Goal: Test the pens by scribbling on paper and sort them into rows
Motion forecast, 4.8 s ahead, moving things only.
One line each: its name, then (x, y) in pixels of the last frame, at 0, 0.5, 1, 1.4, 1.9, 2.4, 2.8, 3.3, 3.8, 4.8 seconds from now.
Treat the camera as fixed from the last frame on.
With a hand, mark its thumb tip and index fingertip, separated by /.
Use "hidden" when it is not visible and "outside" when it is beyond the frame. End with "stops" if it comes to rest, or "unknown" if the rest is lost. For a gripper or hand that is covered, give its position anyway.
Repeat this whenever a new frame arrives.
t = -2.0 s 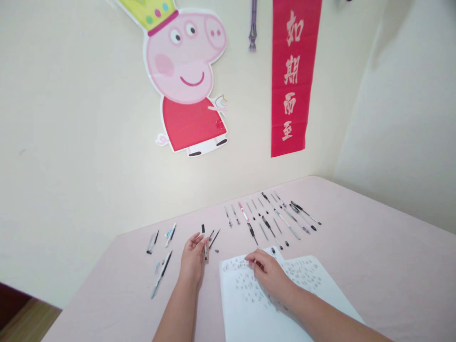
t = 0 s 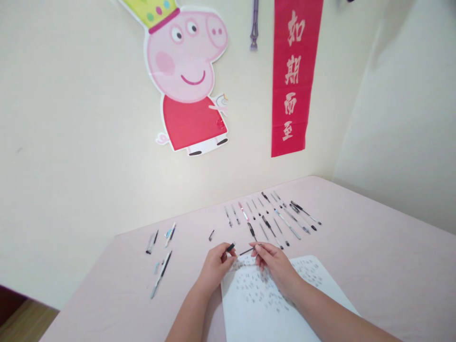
clear pen with black grip: (228, 250) (226, 250) (226, 250) (227, 251) (234, 255) (234, 254) (212, 247) (215, 244) (222, 245) (241, 252)
thin black ink refill: (247, 251) (254, 242) (255, 241) (253, 244) (246, 253) hidden hidden hidden hidden hidden
left hand: (234, 258)/(235, 256) (229, 251)/(231, 254) (230, 252)/(232, 254) (230, 253)/(233, 255) (236, 258)/(239, 258) (236, 257)/(240, 256) (214, 248)/(218, 246) (216, 247)/(219, 248) (227, 244)/(231, 243) (248, 256)/(250, 254)
right hand: (255, 246)/(250, 246) (265, 238)/(259, 238) (266, 238)/(260, 238) (263, 240)/(256, 239) (249, 255)/(243, 253) (246, 261)/(240, 251) (247, 261)/(242, 249) (246, 261)/(241, 250) (247, 260)/(242, 250) (249, 253)/(249, 257)

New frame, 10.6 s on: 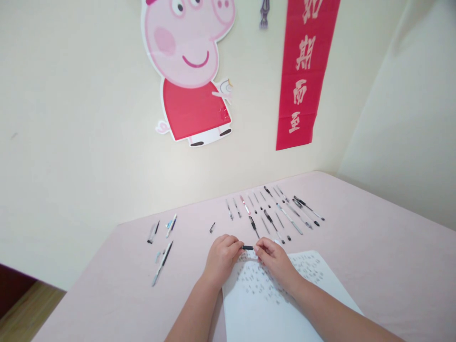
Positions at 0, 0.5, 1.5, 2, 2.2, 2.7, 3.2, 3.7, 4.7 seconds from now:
clear pen with black grip: (246, 248) (248, 247) (275, 237) (265, 265) (273, 276) (272, 279) (272, 281) (273, 278) (279, 266)
left hand: (244, 250)/(244, 247) (244, 249)/(245, 245) (244, 259)/(247, 248) (242, 280)/(246, 249) (245, 286)/(245, 247) (246, 296)/(248, 250) unknown
right hand: (254, 247)/(257, 254) (254, 250)/(250, 244) (261, 243)/(262, 244) (260, 290)/(253, 286) (264, 292)/(256, 292) (267, 295)/(259, 301) (267, 296)/(261, 302) (268, 296)/(263, 299) (263, 259)/(255, 259)

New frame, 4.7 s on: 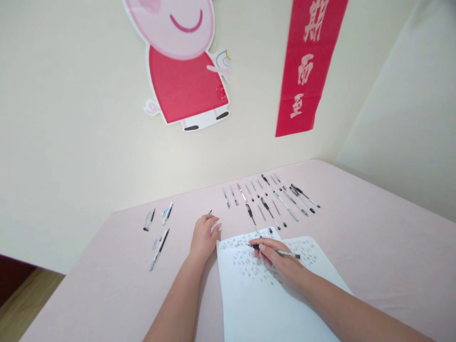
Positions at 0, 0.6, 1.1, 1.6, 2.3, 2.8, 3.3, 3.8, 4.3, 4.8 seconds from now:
clear pen with black grip: (275, 251) (272, 247) (266, 242) (264, 234) (260, 234) (260, 234) (260, 234) (259, 232) (261, 232) (253, 224)
clear pen cap with black clip: (209, 215) (209, 213) (220, 213) (236, 223) (240, 225) (240, 226) (240, 224) (240, 222) (241, 216) (241, 210)
left hand: (217, 225)/(220, 220) (208, 217)/(210, 212) (217, 217)/(222, 210) (234, 225)/(241, 224) (239, 228)/(245, 226) (241, 227)/(246, 227) (241, 226)/(246, 226) (241, 227)/(246, 223) (253, 233)/(260, 224) (256, 238)/(259, 222)
right hand: (259, 245)/(251, 245) (257, 247)/(256, 246) (260, 239)/(253, 235) (262, 235)/(257, 233) (261, 238)/(253, 231) (264, 236)/(253, 231) (265, 236)/(253, 230) (263, 236)/(253, 228) (263, 236)/(255, 230) (260, 240)/(254, 227)

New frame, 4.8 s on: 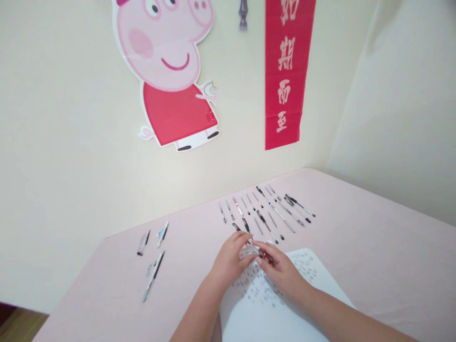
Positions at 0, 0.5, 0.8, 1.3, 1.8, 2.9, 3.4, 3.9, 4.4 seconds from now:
clear pen with black grip: (248, 241) (220, 232) (216, 224) (215, 221) (214, 217) stops
clear pen cap with black clip: (236, 227) (212, 219) (211, 214) (212, 213) stops
white and clear pen barrel: (152, 277) (152, 277) (152, 277) (152, 277) (152, 277) (152, 277) (152, 277) (157, 260) (170, 257)
black ink refill: (158, 266) (158, 266) (158, 266) (158, 266) (158, 266) (158, 266) (158, 266) (161, 257) (174, 253)
left hand: (253, 256)/(255, 238) (231, 244)/(228, 233) (224, 236)/(224, 226) (221, 235)/(221, 224) (220, 230)/(219, 221) (214, 242)/(215, 234) (208, 246)/(208, 237) (155, 263)/(148, 259) (170, 260)/(171, 256)
right hand: (256, 258)/(250, 244) (256, 259)/(250, 243) (256, 258)/(250, 245) (256, 258)/(250, 245) (256, 260)/(250, 248) (261, 271)/(262, 273) (256, 266)/(262, 273) (255, 267)/(256, 271) (253, 266)/(251, 265)

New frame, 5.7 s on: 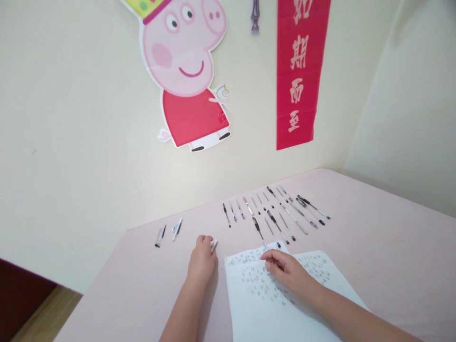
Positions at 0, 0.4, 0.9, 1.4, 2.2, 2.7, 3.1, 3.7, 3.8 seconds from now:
white and clear pen barrel: (213, 246) (215, 247) (223, 247) (251, 267) (246, 250) stops
black ink refill: hidden (218, 246) (226, 243) (254, 260) (273, 251) (281, 236) (279, 236) (272, 241) (270, 242)
left hand: (209, 252)/(214, 243) (212, 253)/(217, 242) (228, 246)/(226, 238) (258, 260)/(251, 247) (252, 252)/(251, 247) (243, 252)/(250, 249) (243, 253)/(251, 250) stops
right hand: (265, 264)/(262, 263) (265, 264)/(262, 263) (265, 264)/(261, 262) (265, 263)/(262, 260) (276, 242)/(277, 250) (287, 232)/(287, 236) (287, 232)/(285, 237) (280, 238)/(278, 240) (278, 240)/(276, 241)

